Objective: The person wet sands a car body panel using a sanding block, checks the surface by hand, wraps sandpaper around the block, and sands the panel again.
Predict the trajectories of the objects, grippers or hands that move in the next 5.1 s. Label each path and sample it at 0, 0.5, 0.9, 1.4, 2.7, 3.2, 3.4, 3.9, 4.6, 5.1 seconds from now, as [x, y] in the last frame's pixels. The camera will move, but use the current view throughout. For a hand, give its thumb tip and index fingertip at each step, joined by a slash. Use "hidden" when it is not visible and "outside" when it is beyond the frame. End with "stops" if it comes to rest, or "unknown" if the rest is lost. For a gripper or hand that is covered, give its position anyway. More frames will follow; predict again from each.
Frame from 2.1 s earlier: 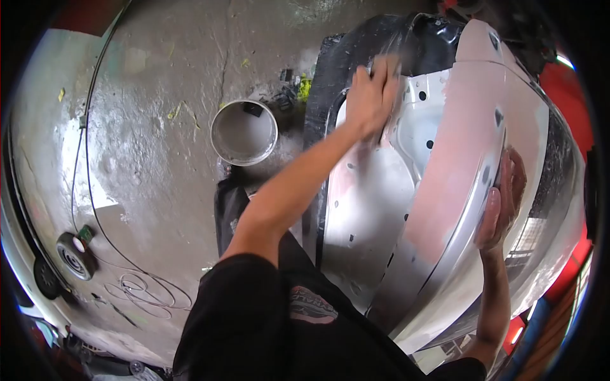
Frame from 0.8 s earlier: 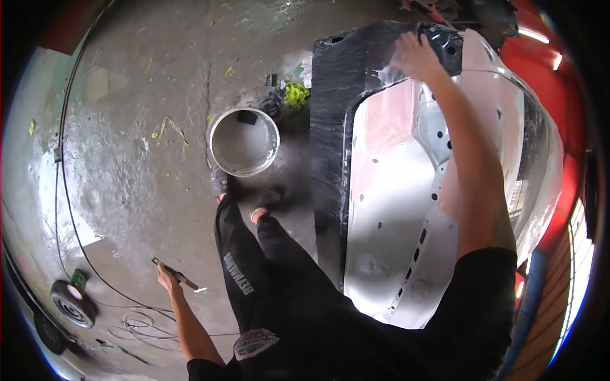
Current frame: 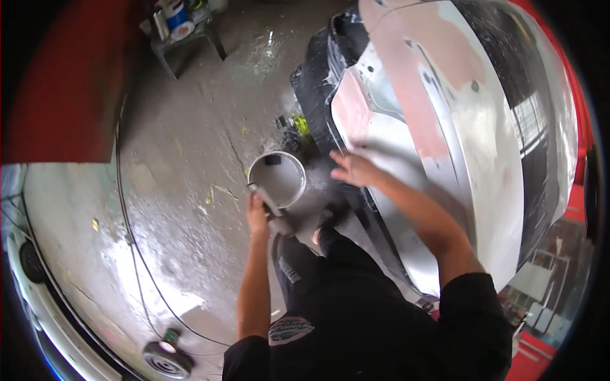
flat brown sanding block: [272, 210] [370, 193] [394, 238] [379, 309] [312, 335] [327, 333] [337, 334] [340, 333] [391, 227] [380, 181]
olive-yellow sandpaper sheet: hidden hidden hidden hidden hidden hidden hidden hidden [397, 228] [389, 180]
left hand: [258, 194]/[255, 191] [378, 196]/[353, 174] [355, 137]/[339, 121] [343, 47]/[341, 50] [430, 292]/[436, 295] [428, 291]/[435, 291] [432, 294]/[435, 293] [410, 291]/[414, 286] [367, 215]/[361, 209] [368, 181]/[370, 178]
right hand: [334, 176]/[333, 153] [373, 220]/[379, 195] [397, 247]/[400, 236] [378, 313]/[383, 309] [311, 337]/[313, 338] [326, 335]/[327, 335] [336, 336]/[337, 336] [337, 336]/[341, 336] [393, 247]/[400, 231] [394, 207]/[400, 183]

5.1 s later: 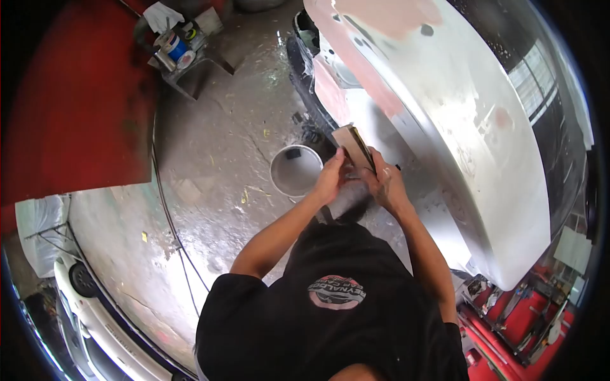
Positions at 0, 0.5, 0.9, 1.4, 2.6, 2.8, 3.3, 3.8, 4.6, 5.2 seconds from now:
flat brown sanding block: [354, 150] [446, 123] [461, 123] [461, 124] [462, 124] [457, 124] [344, 127] [333, 131] [298, 68] [297, 68]
olive-yellow sandpaper sheet: [362, 147] [452, 117] [459, 112] [458, 114] [459, 113] [456, 113] [349, 129] [415, 109] [471, 115] [471, 120]
left hand: [344, 152]/[353, 150] [346, 106]/[346, 80] [314, 77]/[314, 57] [306, 54]/[310, 73] [340, 102]/[337, 118] [340, 132]/[340, 140] [347, 140]/[345, 129] [331, 120]/[334, 115] [296, 60]/[283, 53] [298, 60]/[288, 49]
right hand: [367, 171]/[369, 147] [452, 143]/[460, 119] [465, 137]/[470, 118] [467, 139]/[471, 118] [465, 138]/[472, 119] [462, 141]/[468, 121] [357, 155]/[361, 130] [425, 135]/[422, 124] [480, 130]/[477, 129] [479, 137]/[478, 133]

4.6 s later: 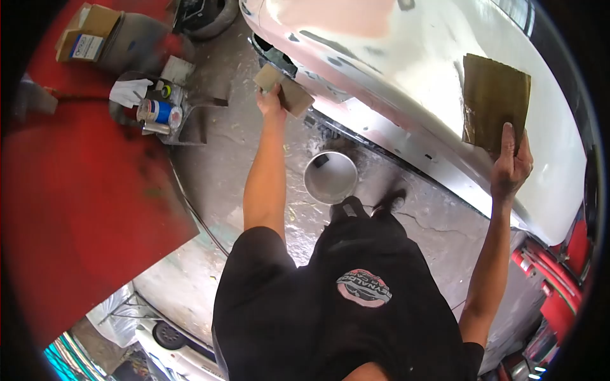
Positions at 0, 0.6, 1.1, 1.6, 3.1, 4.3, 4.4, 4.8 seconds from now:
flat brown sanding block: [284, 90] [284, 91] [285, 90] [360, 167] [513, 230] stops
olive-yellow sandpaper sheet: [495, 103] [494, 105] [493, 106] [393, 140] [539, 179] stops
left hand: [277, 84]/[261, 82] [279, 83]/[264, 75] [282, 82]/[263, 76] [348, 159]/[354, 141] [537, 187]/[539, 178] stops
right hand: [509, 125]/[505, 118] [509, 129]/[506, 118] [508, 126]/[504, 119] [402, 164]/[402, 155] [519, 232]/[519, 233] [523, 234]/[523, 237] stops

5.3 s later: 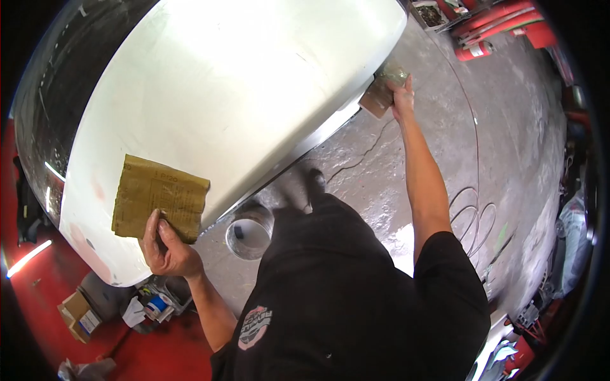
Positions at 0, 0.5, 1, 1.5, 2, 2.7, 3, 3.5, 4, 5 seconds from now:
flat brown sanding block: [383, 90] [383, 92] [384, 93] [385, 92] [384, 90] [199, 273] [173, 308] [166, 323] [163, 278] [158, 261]
olive-yellow sandpaper sheet: [160, 199] [161, 199] [162, 199] [162, 199] [160, 198] [193, 250] [158, 288] [150, 304] [110, 279] [112, 269]
left hand: [159, 223]/[153, 212] [159, 224]/[154, 211] [160, 224]/[155, 212] [161, 225]/[155, 212] [160, 223]/[156, 212] [223, 276]/[203, 259] [180, 308]/[171, 289] [166, 328]/[155, 310] [153, 280]/[152, 276] [147, 262]/[145, 260]
right hand: [387, 82]/[406, 75] [387, 81]/[408, 74] [386, 81]/[407, 73] [387, 80]/[407, 73] [388, 80]/[405, 71] [221, 277]/[201, 272] [191, 311]/[171, 311] [150, 311]/[140, 293] [104, 280]/[102, 272] [105, 270]/[103, 262]

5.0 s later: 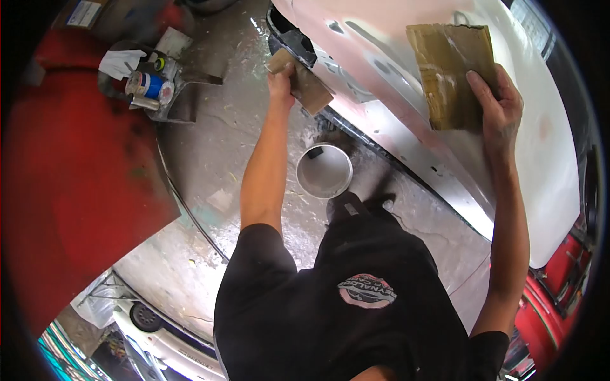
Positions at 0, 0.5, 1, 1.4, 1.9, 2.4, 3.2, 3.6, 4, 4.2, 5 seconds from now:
flat brown sanding block: [299, 82] [296, 82] [295, 83] [295, 82] [296, 82] [296, 81] [365, 161] [435, 239] [467, 277] [477, 286] [499, 250]
olive-yellow sandpaper sheet: [454, 76] [450, 78] [451, 81] [449, 81] [450, 82] [451, 81] [429, 198] [450, 226] [482, 260] [488, 266] [547, 231]
left hand: [292, 65]/[287, 59] [289, 65]/[288, 60] [288, 64]/[287, 61] [289, 64]/[288, 61] [289, 64]/[286, 60] [290, 64]/[286, 61] [357, 151]/[358, 140] [448, 208]/[452, 209] [481, 266]/[487, 245] [489, 277]/[497, 262] [554, 237]/[555, 222]
right hand: [472, 74]/[470, 63] [474, 76]/[470, 62] [479, 78]/[477, 70] [479, 78]/[479, 69] [481, 79]/[479, 73] [480, 77]/[478, 67] [445, 207]/[448, 195] [456, 241]/[455, 229] [476, 265]/[474, 261] [484, 268]/[481, 263] [505, 254]/[505, 255]

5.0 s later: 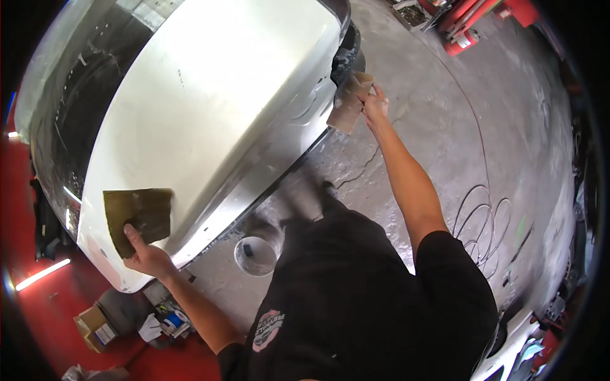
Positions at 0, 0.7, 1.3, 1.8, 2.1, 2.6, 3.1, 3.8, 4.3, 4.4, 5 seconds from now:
flat brown sanding block: [350, 102] [347, 105] [348, 102] [348, 103] [349, 102] [350, 101] [351, 101] [268, 218] [199, 296] [191, 302] [173, 274]
olive-yellow sandpaper sheet: [138, 218] [142, 216] [147, 215] [147, 212] [145, 212] [145, 211] [145, 211] [246, 231] [188, 292] [184, 296] [133, 243]
left hand: [127, 226]/[124, 217] [128, 221]/[126, 213] [133, 222]/[129, 217] [132, 222]/[130, 214] [130, 220]/[128, 213] [132, 221]/[128, 214] [133, 221]/[129, 215] [238, 236]/[239, 226] [186, 295]/[186, 287] [184, 300]/[183, 293] [165, 279]/[163, 282]
right hand: [356, 93]/[369, 82] [353, 92]/[357, 82] [352, 92]/[357, 81] [353, 92]/[358, 79] [353, 93]/[358, 81] [355, 90]/[358, 79] [355, 90]/[358, 80] [270, 208]/[252, 193] [188, 288]/[190, 283] [176, 294]/[176, 289] [127, 244]/[126, 235]

